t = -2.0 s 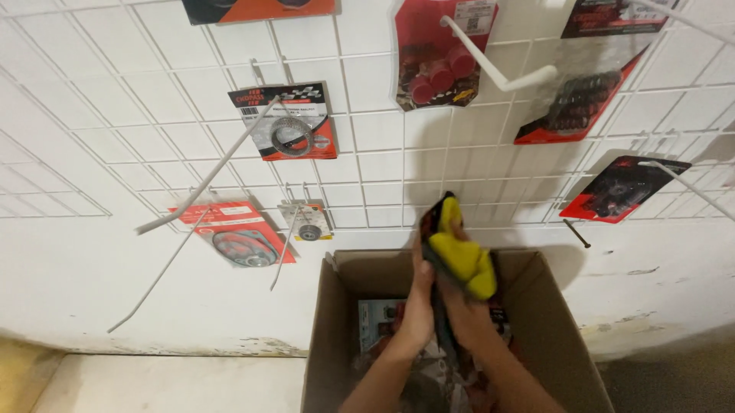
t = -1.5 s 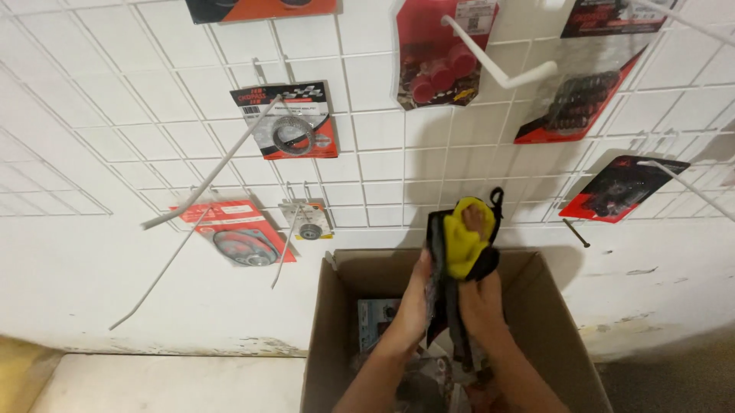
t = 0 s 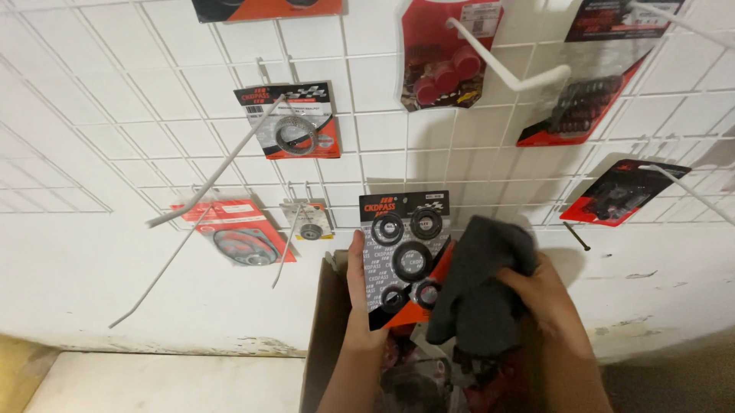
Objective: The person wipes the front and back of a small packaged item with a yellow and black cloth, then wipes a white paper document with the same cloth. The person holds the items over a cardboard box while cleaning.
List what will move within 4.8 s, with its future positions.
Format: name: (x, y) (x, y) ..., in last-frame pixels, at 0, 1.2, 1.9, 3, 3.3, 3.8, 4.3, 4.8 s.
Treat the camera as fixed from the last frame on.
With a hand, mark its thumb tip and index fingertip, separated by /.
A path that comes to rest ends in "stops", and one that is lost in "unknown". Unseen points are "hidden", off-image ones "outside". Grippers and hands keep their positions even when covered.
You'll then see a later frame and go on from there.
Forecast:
black and orange seal pack with white card back: (405, 259) (422, 262) (415, 254) (419, 254) (405, 251) (399, 250) (402, 250) (439, 268)
yellow and dark gray cloth: (485, 285) (444, 253) (407, 298) (412, 313) (440, 294) (443, 295) (456, 283) (482, 259)
left hand: (393, 242)/(369, 205) (399, 251)/(432, 236) (357, 245)/(400, 236) (362, 243)/(417, 216) (355, 237)/(418, 211) (349, 242)/(408, 210) (352, 250)/(386, 226) (390, 255)/(424, 238)
right hand: (495, 273)/(499, 255) (425, 284)/(432, 256) (417, 336)/(400, 313) (448, 362)/(405, 320) (479, 333)/(452, 313) (470, 323)/(444, 283) (469, 306)/(458, 278) (479, 292)/(473, 262)

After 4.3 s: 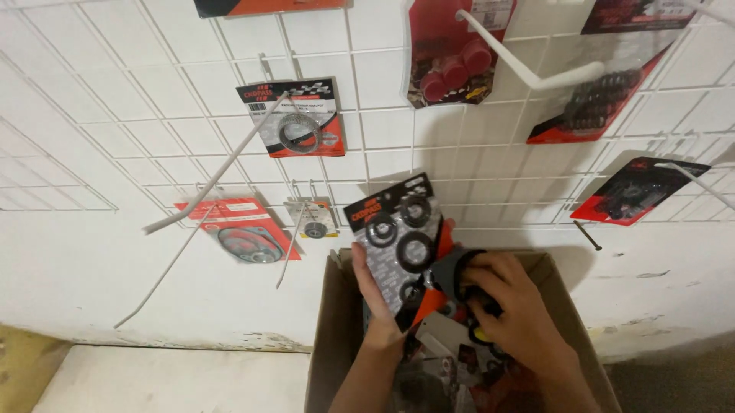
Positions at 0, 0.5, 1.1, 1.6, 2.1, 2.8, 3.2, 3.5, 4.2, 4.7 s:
black and orange seal pack with white card back: (407, 250) (444, 268) (452, 273) (462, 276) (462, 283) (455, 280) (445, 273) (450, 285) (445, 274) (439, 272)
yellow and dark gray cloth: (462, 283) (488, 259) (507, 247) (467, 265) (507, 249) (444, 282) (431, 299) (460, 270) (436, 296) (474, 259)
left hand: (355, 250)/(389, 226) (394, 255)/(429, 237) (405, 256)/(450, 238) (432, 265)/(472, 250) (430, 261)/(464, 252) (412, 257)/(424, 248) (398, 240)/(435, 273) (423, 256)/(450, 254) (403, 256)/(419, 242) (398, 244)/(433, 246)
right hand: (475, 307)/(463, 278) (485, 293)/(479, 262) (495, 261)/(514, 239) (469, 297)/(476, 277) (513, 268)/(521, 243) (469, 308)/(447, 281) (445, 334)/(427, 311) (481, 299)/(461, 271) (451, 315)/(428, 305) (490, 287)/(474, 257)

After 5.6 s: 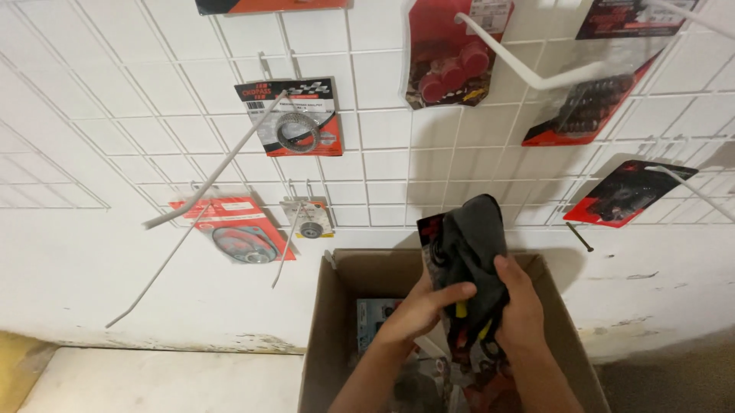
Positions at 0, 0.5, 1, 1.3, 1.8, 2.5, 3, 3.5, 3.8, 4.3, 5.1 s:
black and orange seal pack with white card back: (450, 273) (437, 270) (418, 270) (411, 267) (443, 279) (444, 271) (451, 276) (442, 274) (450, 278) (443, 280) (461, 286)
yellow and dark gray cloth: (473, 264) (492, 264) (484, 287) (538, 259) (469, 285) (444, 262) (450, 253) (480, 233) (458, 247) (472, 236) (469, 260)
left hand: (468, 290)/(468, 250) (422, 289)/(429, 269) (390, 277)/(398, 275) (387, 262)/(401, 254) (421, 268)/(438, 268) (427, 256)/(454, 247) (417, 256)/(452, 244) (399, 252)/(444, 235) (421, 253)/(449, 246) (410, 253)/(467, 266) (436, 262)/(461, 251)
right hand: (504, 265)/(485, 250) (525, 242)/(541, 236) (518, 288)/(512, 276) (571, 262)/(569, 247) (462, 287)/(490, 212) (453, 289)/(446, 240) (462, 292)/(442, 246) (501, 272)/(480, 224) (473, 288)/(453, 240) (492, 281)/(474, 229) (479, 297)/(460, 248)

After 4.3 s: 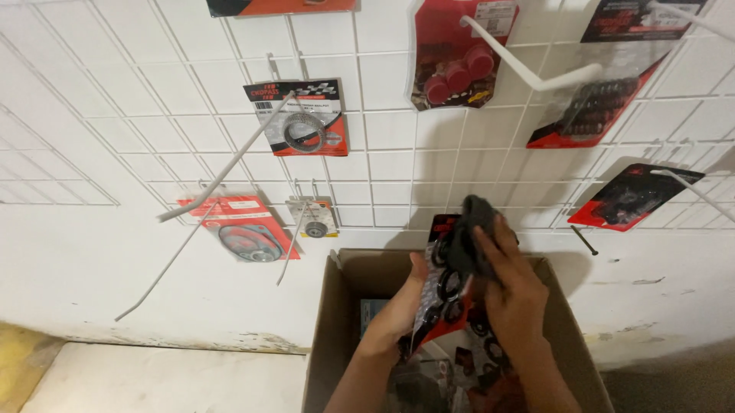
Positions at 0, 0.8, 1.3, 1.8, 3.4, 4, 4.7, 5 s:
black and orange seal pack with white card back: (446, 281) (463, 288) (446, 273) (416, 250) (428, 260) (428, 260) (466, 275) (465, 280)
yellow and dark gray cloth: (474, 239) (471, 261) (447, 276) (451, 279) (462, 261) (453, 291) (455, 278) (474, 253)
left hand: (413, 254)/(469, 268) (439, 263)/(464, 253) (405, 251)/(457, 248) (367, 235)/(404, 222) (385, 250)/(426, 233) (386, 246)/(428, 233) (420, 248)/(458, 238) (438, 259)/(469, 252)
right hand: (494, 284)/(477, 231) (481, 299)/(463, 249) (452, 307)/(430, 263) (479, 324)/(428, 281) (481, 301)/(455, 255) (473, 329)/(435, 293) (452, 324)/(425, 277) (482, 296)/(463, 243)

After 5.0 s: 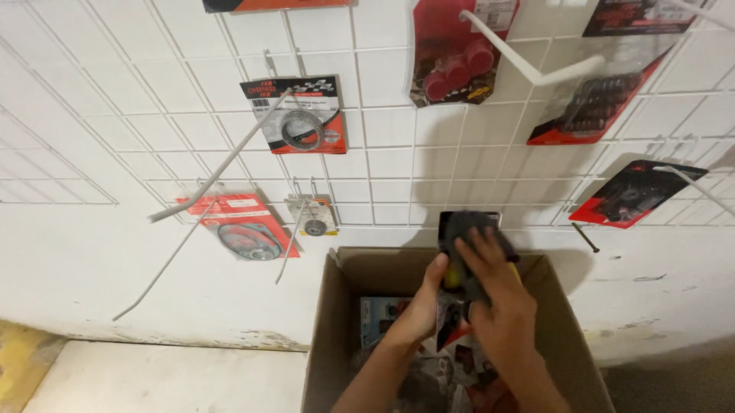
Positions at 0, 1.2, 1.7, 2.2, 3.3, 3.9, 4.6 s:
black and orange seal pack with white card back: (463, 279) (440, 277) (446, 283) (461, 272) (439, 262) (401, 256) (391, 247)
yellow and dark gray cloth: (471, 252) (457, 242) (463, 244) (450, 253) (426, 268) (441, 251) (414, 287)
left hand: (435, 259)/(466, 250) (409, 257)/(444, 239) (423, 261)/(451, 238) (431, 269)/(446, 245) (397, 256)/(432, 242) (357, 262)/(398, 232) (342, 260)/(381, 218)
right hand: (479, 296)/(460, 242) (450, 295)/(452, 231) (449, 276)/(445, 237) (433, 287)/(442, 238) (414, 307)/(419, 264) (426, 290)/(432, 248) (404, 317)/(403, 285)

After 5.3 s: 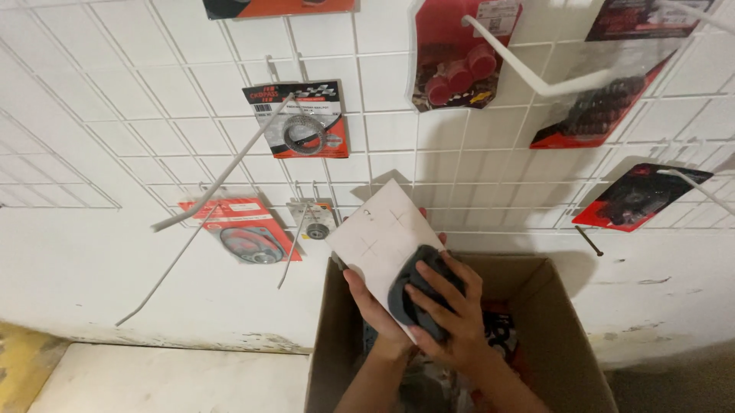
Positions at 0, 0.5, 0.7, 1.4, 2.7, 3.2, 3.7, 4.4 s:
black and orange seal pack with white card back: (396, 255) (411, 263) (425, 254) (454, 267) (449, 286) (447, 284) (440, 268) (442, 297)
yellow and dark gray cloth: (426, 291) (444, 262) (443, 292) (458, 278) (486, 249) (475, 256) (436, 277) (461, 258)
left hand: (344, 278)/(384, 235) (369, 271)/(408, 235) (380, 273)/(433, 241) (413, 272)/(444, 252) (427, 266)/(451, 239) (421, 264)/(453, 243) (400, 259)/(445, 246) (434, 276)/(453, 251)
right hand: (411, 323)/(410, 286) (427, 293)/(434, 244) (405, 329)/(410, 280) (427, 299)/(441, 247) (467, 259)/(483, 215) (456, 275)/(469, 230) (424, 303)/(433, 253) (443, 287)/(459, 231)

